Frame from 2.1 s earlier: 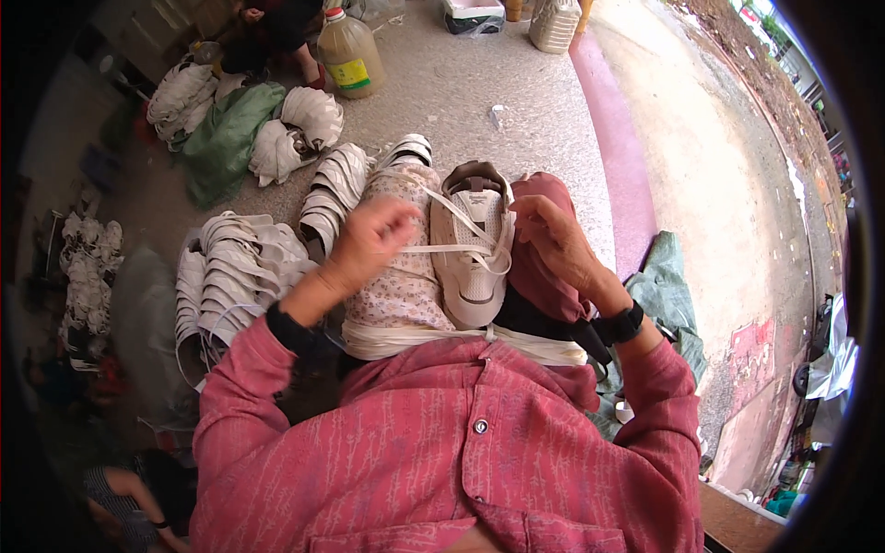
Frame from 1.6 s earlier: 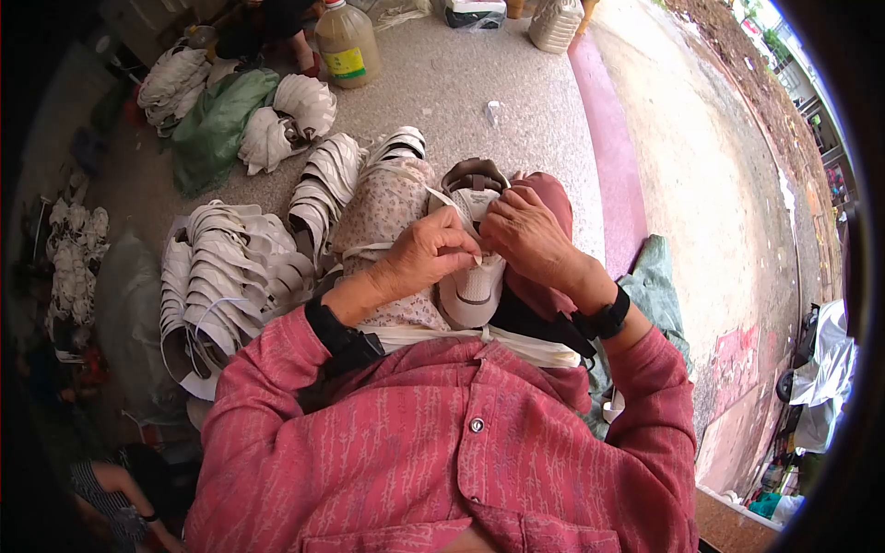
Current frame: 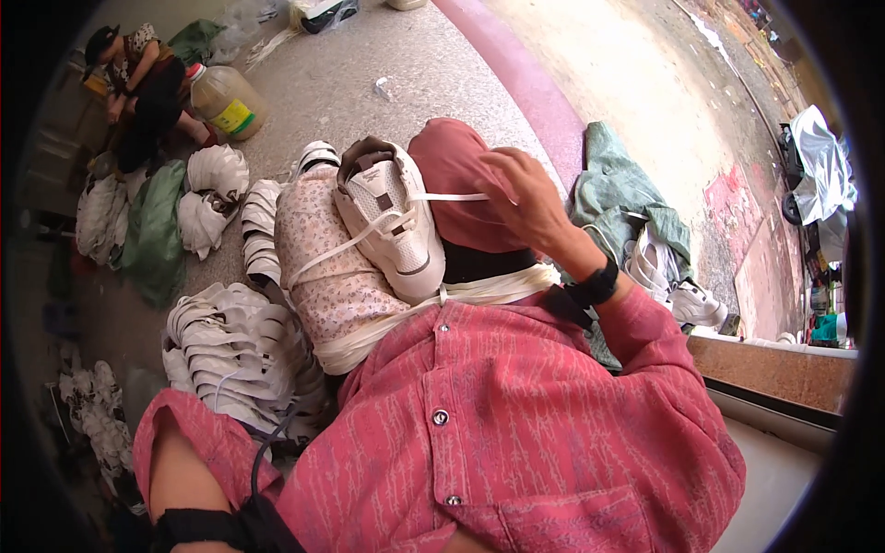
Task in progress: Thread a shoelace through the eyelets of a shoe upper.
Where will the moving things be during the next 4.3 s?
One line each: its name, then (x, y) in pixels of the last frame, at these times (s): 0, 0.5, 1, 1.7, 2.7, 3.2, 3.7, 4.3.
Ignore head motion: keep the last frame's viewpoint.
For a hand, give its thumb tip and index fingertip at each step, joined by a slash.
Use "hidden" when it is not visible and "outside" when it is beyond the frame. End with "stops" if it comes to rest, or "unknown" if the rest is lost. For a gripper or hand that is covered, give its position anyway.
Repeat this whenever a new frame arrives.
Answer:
flat white shoelace: (404, 210) (396, 210) (384, 214) (365, 225) (370, 232) (381, 231) (393, 230) (379, 235)
right hand: (489, 187)/(491, 164) (430, 215)/(435, 200) (431, 204)/(436, 195) (435, 202)/(439, 193) (419, 216)/(411, 202) (409, 223)/(399, 211) (408, 235)/(397, 221) (389, 215)/(382, 211)

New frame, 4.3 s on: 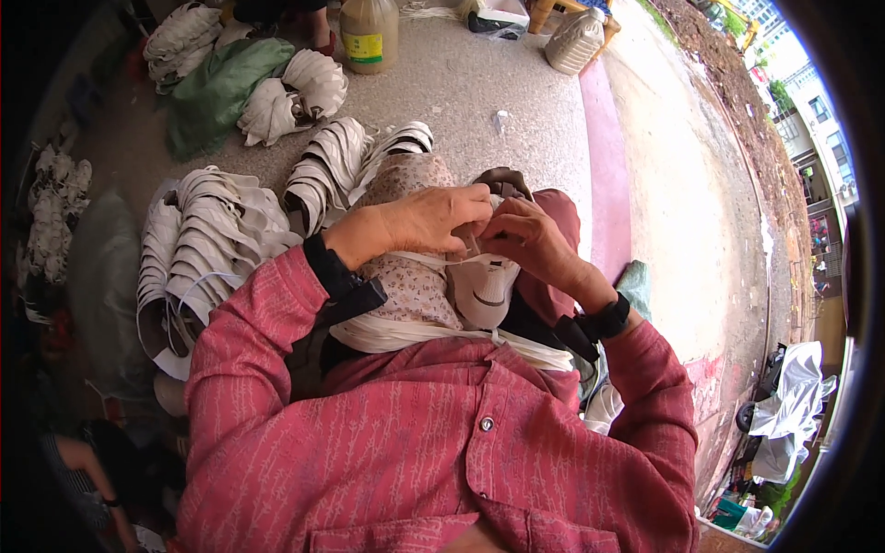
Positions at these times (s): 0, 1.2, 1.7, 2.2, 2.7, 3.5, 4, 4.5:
flat white shoelace: (474, 257) (494, 233) (518, 237) (501, 242) (489, 242) (559, 295) (516, 251) (487, 243)
left hand: (462, 254)/(477, 228) (478, 257)/(476, 252) (526, 286)/(544, 274) (299, 153)/(318, 161) (232, 196)/(245, 189) (505, 252)/(488, 240) (389, 93)/(375, 141) (313, 200)/(308, 193)
right hand: (493, 247)/(491, 240) (703, 184)/(705, 186) (713, 235)/(708, 221) (683, 277)/(687, 254) (692, 275)/(688, 265) unknown

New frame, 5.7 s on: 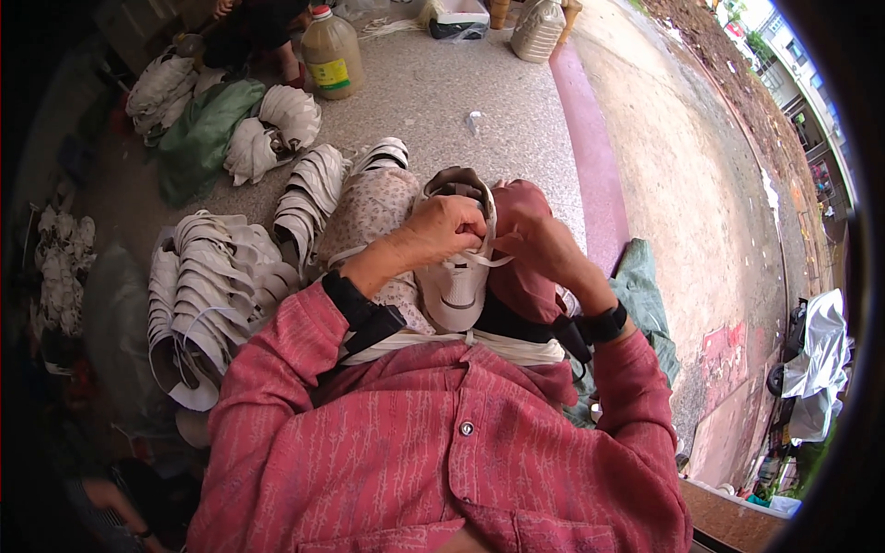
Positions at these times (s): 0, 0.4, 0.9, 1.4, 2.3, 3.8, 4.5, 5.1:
flat white shoelace: (483, 259) (487, 255) (465, 232) (449, 246) (451, 237) (439, 240) (462, 244) (442, 241)
left hand: (477, 242)/(480, 235) (479, 242)/(480, 236) (246, 65)/(242, 67) (406, 269)/(410, 271) (332, 182)/(348, 188) (318, 207)/(331, 211) (448, 238)/(444, 226) (417, 226)/(413, 212)
right hand: (501, 246)/(499, 232) (498, 247)/(498, 227) (491, 243)/(498, 224) (493, 232)/(490, 218) (531, 223)/(525, 220) (488, 249)/(483, 241) (488, 253)/(482, 233) (469, 256)/(464, 237)

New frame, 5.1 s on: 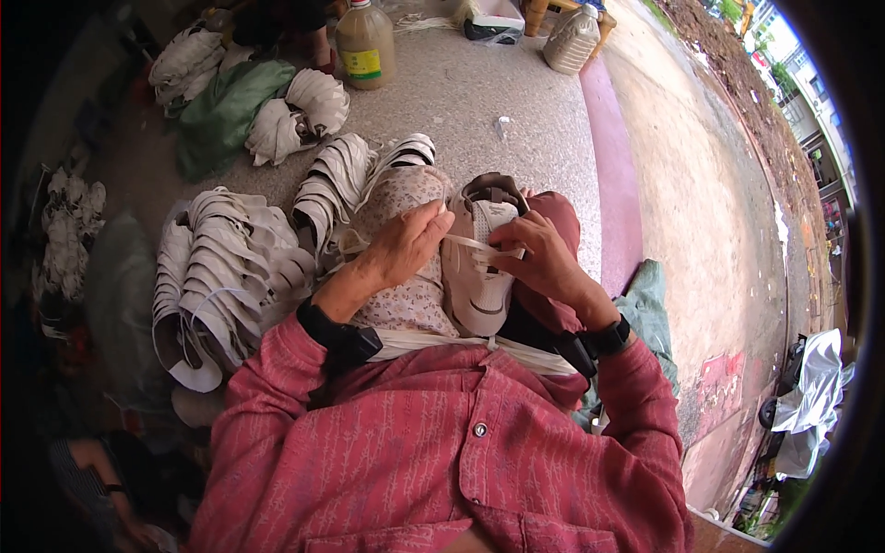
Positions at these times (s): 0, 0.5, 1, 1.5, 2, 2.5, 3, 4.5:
flat white shoelace: (474, 245) (472, 261) (467, 260) (474, 259) (468, 279) (466, 277) (492, 257) (499, 254)
left hand: (451, 227)/(447, 213) (460, 233)/(450, 244) (445, 266)/(439, 267) (464, 251)/(448, 256) (469, 246)/(487, 219) (461, 256)/(465, 236) (462, 262)/(455, 240) (484, 224)/(475, 197)
right hand: (498, 262)/(495, 243) (494, 261)/(489, 249) (495, 263)/(485, 251) (496, 265)/(488, 252) (502, 275)/(494, 262) (485, 246)/(482, 238) (528, 210)/(515, 196) (532, 269)/(537, 262)

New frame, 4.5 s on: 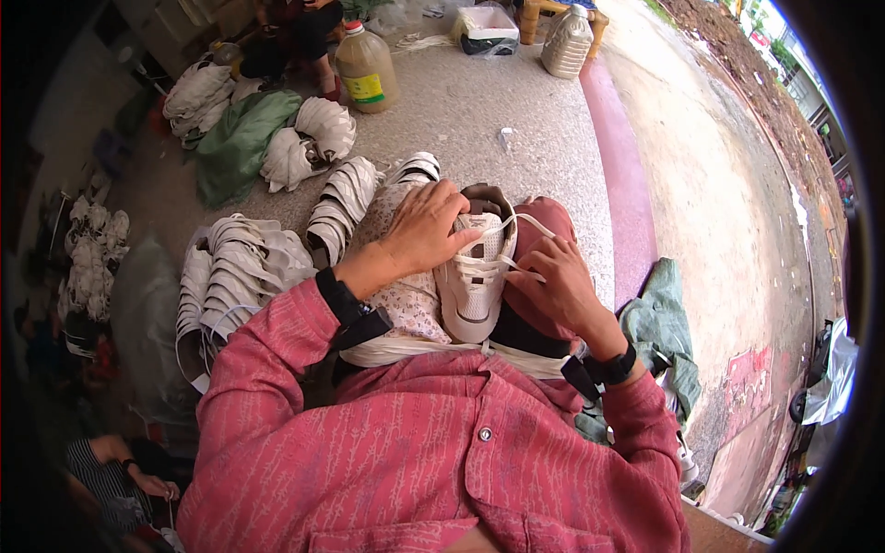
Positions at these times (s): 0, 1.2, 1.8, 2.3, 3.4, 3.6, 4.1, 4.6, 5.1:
flat white shoelace: (489, 261) (526, 265) (493, 265) (488, 263) (488, 263) (489, 263) (480, 260) (469, 261) (456, 259)
left hand: (472, 234)/(462, 208) (491, 243)/(486, 237) (471, 262)/(497, 233) (475, 258)/(495, 230) (473, 257)/(495, 230) (473, 258)/(494, 229) (493, 232)/(505, 223) (473, 205)/(490, 209) (262, 423)/(269, 415)
right hand: (523, 274)/(528, 267) (742, 338)/(740, 324) (520, 265)/(515, 257) (502, 258)/(505, 256) (498, 260)/(491, 256) (499, 259)/(497, 250) (495, 250)/(493, 234) (466, 221)/(464, 222) (251, 55)/(249, 61)

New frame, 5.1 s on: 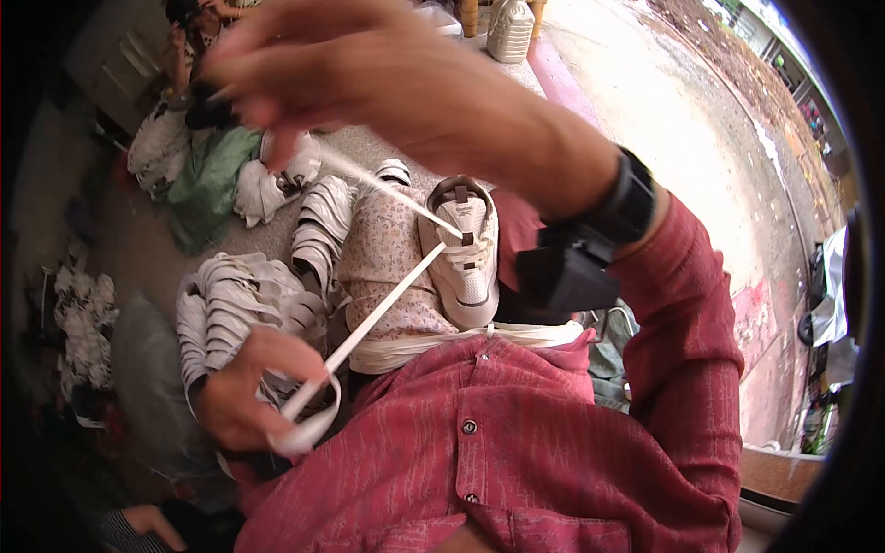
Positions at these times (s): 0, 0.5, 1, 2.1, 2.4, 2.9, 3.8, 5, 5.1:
flat white shoelace: (451, 243) (447, 275) (445, 255) (432, 253) (432, 248) (463, 241) (440, 259) (447, 255) (447, 256)
left hand: (293, 445)/(299, 435) (429, 286)/(431, 267) (442, 225)/(432, 251) (418, 261)/(419, 287) (103, 348)/(138, 364) (335, 243)/(352, 218) (449, 240)/(446, 238) stops
right hand: (233, 79)/(228, 86) (469, 146)/(455, 133) (453, 216)/(457, 208) (455, 215)/(459, 215) (456, 224)/(456, 210) (456, 217)/(459, 212) stops

